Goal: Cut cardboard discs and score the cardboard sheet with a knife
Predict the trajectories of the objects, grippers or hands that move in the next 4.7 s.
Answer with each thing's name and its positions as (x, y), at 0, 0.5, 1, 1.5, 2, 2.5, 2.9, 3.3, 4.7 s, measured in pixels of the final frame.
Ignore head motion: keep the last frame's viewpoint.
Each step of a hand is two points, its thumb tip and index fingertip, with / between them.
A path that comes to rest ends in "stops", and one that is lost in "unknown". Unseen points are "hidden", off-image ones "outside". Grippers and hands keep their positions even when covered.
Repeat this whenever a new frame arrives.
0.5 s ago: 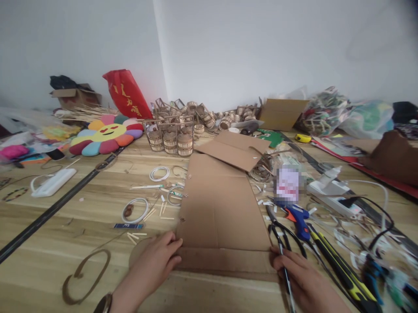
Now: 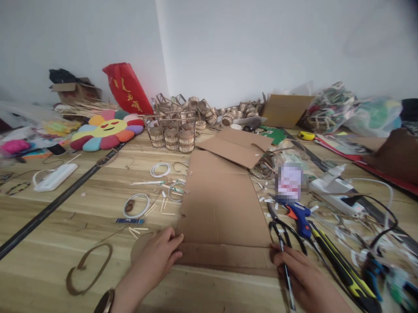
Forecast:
black and clear pen: (286, 273) (287, 275) (289, 288) (290, 283) (287, 278) (285, 278) (285, 281) (286, 282) (285, 277)
left hand: (174, 251)/(183, 241) (174, 252)/(182, 241) (175, 250)/(182, 239) (176, 247)/(182, 240) (176, 243)/(177, 245) (183, 255)/(179, 252) (206, 256)/(198, 253) (205, 256)/(207, 247) (195, 244)/(233, 259)

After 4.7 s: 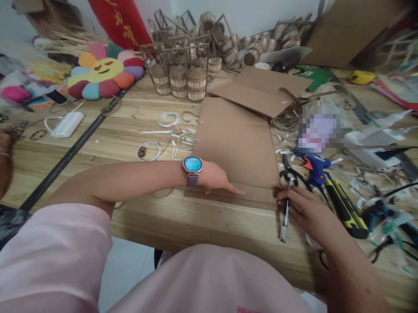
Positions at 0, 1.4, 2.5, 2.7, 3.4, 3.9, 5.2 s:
left hand: (206, 184)/(240, 196) (205, 188)/(233, 191) (206, 191)/(232, 192) (204, 191)/(231, 192) (199, 184)/(225, 190) stops

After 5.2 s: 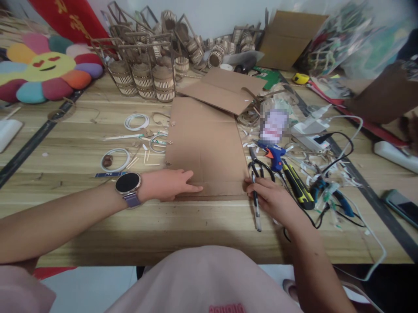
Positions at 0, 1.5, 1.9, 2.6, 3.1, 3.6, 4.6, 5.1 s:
black and clear pen: (255, 201) (281, 206) (202, 210) (187, 213) (184, 213) (220, 217) (251, 217) (239, 210)
left hand: (173, 188)/(202, 189) (184, 179)/(219, 200) (189, 180)/(219, 201) (183, 178)/(220, 201) (191, 179)/(220, 201) (184, 180)/(217, 202) (183, 180)/(220, 199) (182, 182)/(221, 197)
right hand: (259, 194)/(248, 197) (255, 189)/(246, 182) (179, 206)/(174, 208) (169, 205)/(164, 207) (168, 208)/(162, 208) (198, 205)/(196, 206) (227, 204)/(224, 206) (216, 200)/(213, 202)

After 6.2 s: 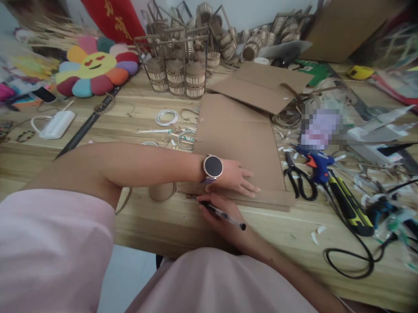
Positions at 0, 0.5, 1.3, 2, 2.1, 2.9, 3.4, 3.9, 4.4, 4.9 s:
long narrow cardboard strip: (235, 192) (235, 192) (235, 192) (232, 188) (233, 181) (231, 156) stops
black and clear pen: (221, 213) (212, 214) (363, 237) (300, 210) (299, 202) (239, 144) stops
yellow and black utility knife: (349, 204) (349, 204) (349, 204) (349, 204) (349, 204) (349, 204) (348, 203) (347, 201) (329, 192) (268, 198)
left hand: (211, 181)/(249, 204) (214, 179)/(249, 204) (210, 180)/(249, 203) (199, 179)/(217, 158) (188, 179)/(198, 160) (224, 225)/(224, 218) (230, 220)/(229, 212) (225, 219)/(228, 210) (215, 200)/(217, 195) (221, 175)/(223, 172)
right hand: (202, 207)/(195, 204) (199, 207)/(189, 203) (326, 221)/(324, 219) (285, 195)/(268, 194) (287, 188)/(270, 187) (293, 163)/(288, 159) (325, 180)/(318, 181) (336, 196)/(343, 195) (329, 187)/(321, 186) (260, 186)/(258, 195)

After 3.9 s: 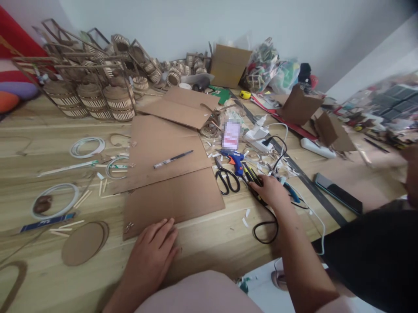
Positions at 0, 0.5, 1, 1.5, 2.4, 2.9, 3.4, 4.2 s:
yellow and black utility knife: (256, 183) (231, 187) (195, 208) (196, 218) (187, 214) (187, 208) (185, 213) (184, 215)
left hand: (173, 244)/(176, 232) (153, 230)/(158, 222) (161, 197)/(163, 192) (161, 200)/(164, 193) (178, 193)/(178, 176) (177, 191)/(178, 178) (180, 197)/(178, 177) (179, 194)/(178, 178)
right hand: (251, 181)/(254, 179) (230, 183)/(231, 182) (189, 199)/(194, 205) (190, 211)/(194, 214) (186, 215)/(189, 210) (185, 212)/(187, 209) (186, 215)/(185, 209) (187, 215)/(187, 211)

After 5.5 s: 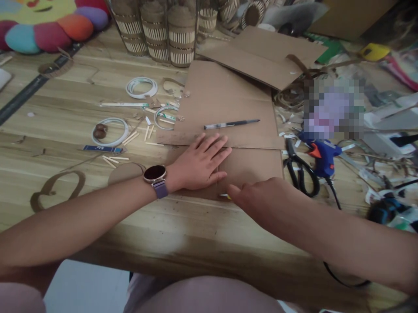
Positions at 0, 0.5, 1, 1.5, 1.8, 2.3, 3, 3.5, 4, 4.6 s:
yellow and black utility knife: (230, 197) (247, 201) (253, 198) (286, 215) (292, 224) (283, 234) (290, 225) (245, 196) (236, 196) (231, 195)
right hand: (256, 198)/(235, 197) (274, 200)/(256, 203) (258, 199)/(257, 199) (272, 195)/(262, 186) (287, 210)/(269, 196) (282, 233)/(255, 208) (288, 218)/(262, 204) (247, 200)/(244, 198) (253, 199)/(240, 198) (258, 198)/(243, 200)

